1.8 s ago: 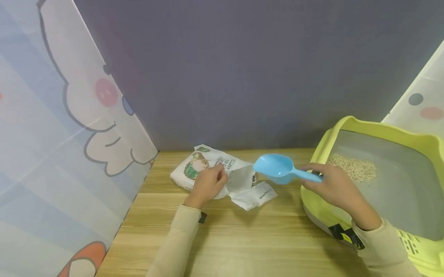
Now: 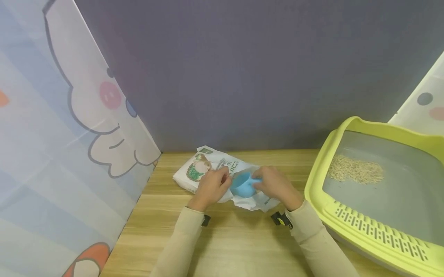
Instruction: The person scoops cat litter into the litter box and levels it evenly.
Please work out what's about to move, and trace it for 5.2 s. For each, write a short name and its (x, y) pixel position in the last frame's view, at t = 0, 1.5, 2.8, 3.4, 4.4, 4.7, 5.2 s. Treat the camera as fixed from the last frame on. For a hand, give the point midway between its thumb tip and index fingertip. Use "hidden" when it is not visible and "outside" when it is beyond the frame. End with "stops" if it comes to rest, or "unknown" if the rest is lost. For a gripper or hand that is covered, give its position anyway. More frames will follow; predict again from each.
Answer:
blue plastic scoop: (245, 185) (240, 188) (236, 187) stops
right hand: (252, 184) (243, 189) (233, 190) (237, 192) (236, 194) (237, 195) (239, 197)

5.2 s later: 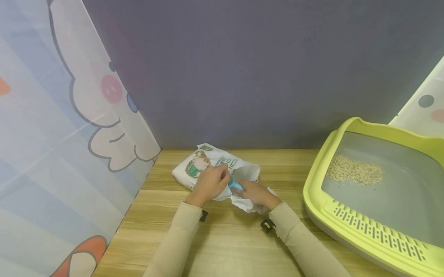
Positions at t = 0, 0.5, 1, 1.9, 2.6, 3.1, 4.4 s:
blue plastic scoop: (232, 184) (232, 184) (232, 183) (238, 182) (241, 181) (244, 181) (253, 179)
right hand: (238, 195) (238, 195) (239, 195) (250, 191) (258, 190) (261, 189) (276, 187)

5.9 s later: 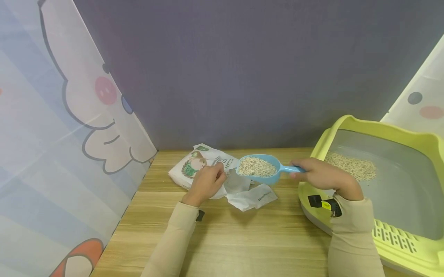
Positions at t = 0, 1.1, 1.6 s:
blue plastic scoop: (264, 168) (274, 137) (279, 135)
right hand: (296, 179) (296, 156) (299, 154)

